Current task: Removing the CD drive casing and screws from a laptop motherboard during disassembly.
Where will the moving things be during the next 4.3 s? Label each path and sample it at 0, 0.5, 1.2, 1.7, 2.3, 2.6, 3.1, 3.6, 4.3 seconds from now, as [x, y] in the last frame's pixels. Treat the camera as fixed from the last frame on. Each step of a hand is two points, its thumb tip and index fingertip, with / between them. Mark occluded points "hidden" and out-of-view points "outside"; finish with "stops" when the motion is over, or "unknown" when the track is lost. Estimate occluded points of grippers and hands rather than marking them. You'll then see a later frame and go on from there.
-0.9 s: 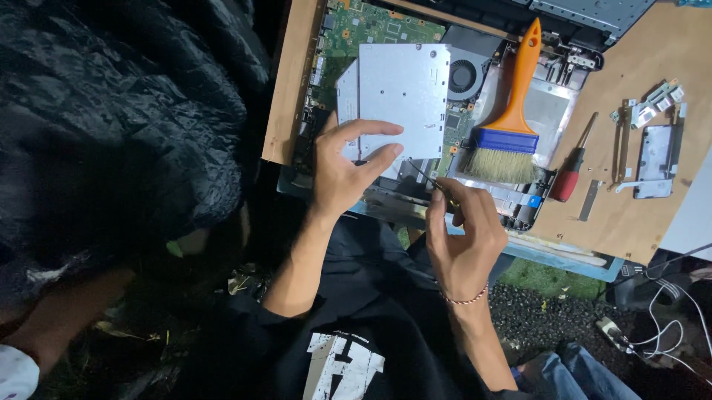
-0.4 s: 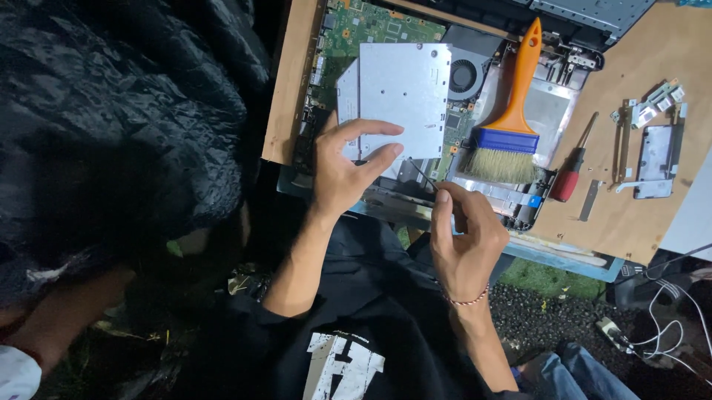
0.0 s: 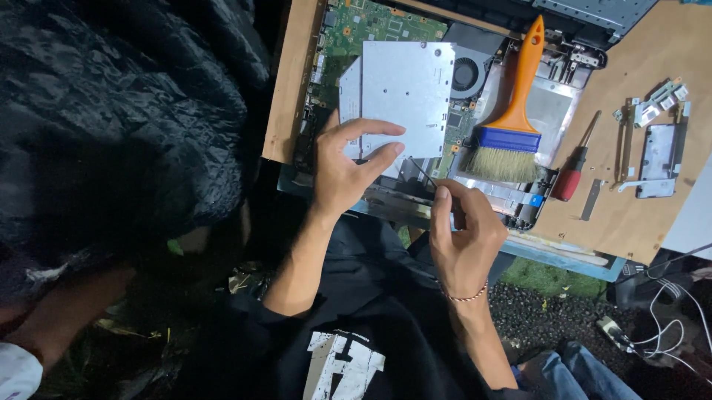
silver CD drive: [402, 100] [402, 101] [398, 101] [397, 102] [397, 104] [417, 116] [420, 124] stops
small yellow-handled screwdriver: [439, 187] [440, 186] [442, 179] [444, 179] [468, 175] [482, 187] [472, 190] [463, 193] [463, 194]
left hand: [404, 147]/[403, 138] [404, 144]/[402, 137] [408, 141]/[405, 127] [408, 142]/[404, 128] [406, 141]/[390, 105] [414, 158]/[405, 118] [411, 159]/[410, 128] [436, 182]/[431, 167] [432, 180]/[430, 169]
right hand: [448, 187]/[434, 183] [445, 187]/[434, 182] [448, 181]/[438, 178] [447, 181]/[437, 173] [472, 178]/[463, 168] [484, 187]/[477, 179] [475, 188]/[466, 179] [465, 191]/[456, 184] [464, 189]/[455, 182]

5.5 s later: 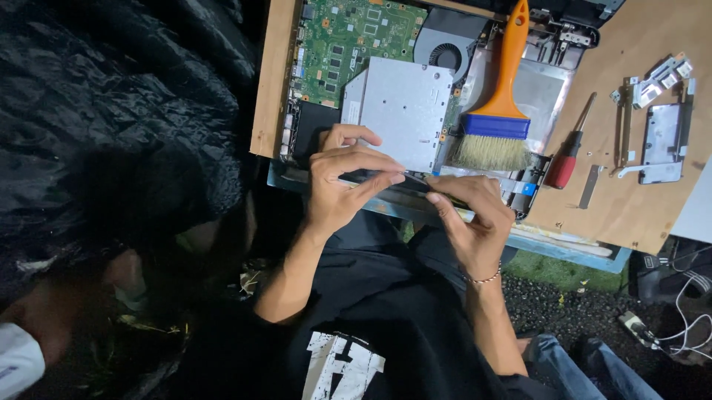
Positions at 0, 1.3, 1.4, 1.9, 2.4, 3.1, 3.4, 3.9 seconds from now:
small yellow-handled screwdriver: [436, 189] [410, 200] [411, 200] [417, 201] [450, 197] [453, 188] [434, 184] [432, 183]
left hand: [404, 174]/[401, 171] [382, 171]/[392, 167] [380, 170]/[391, 166] [382, 169]/[393, 167] [380, 170]/[391, 154] [389, 165]/[400, 162] stops
right hand: [428, 188]/[430, 182] [403, 196]/[408, 189] [403, 196]/[408, 188] [413, 197]/[412, 193] [448, 193]/[448, 188] [459, 181]/[455, 172] [431, 179]/[429, 170] [428, 179]/[428, 171]

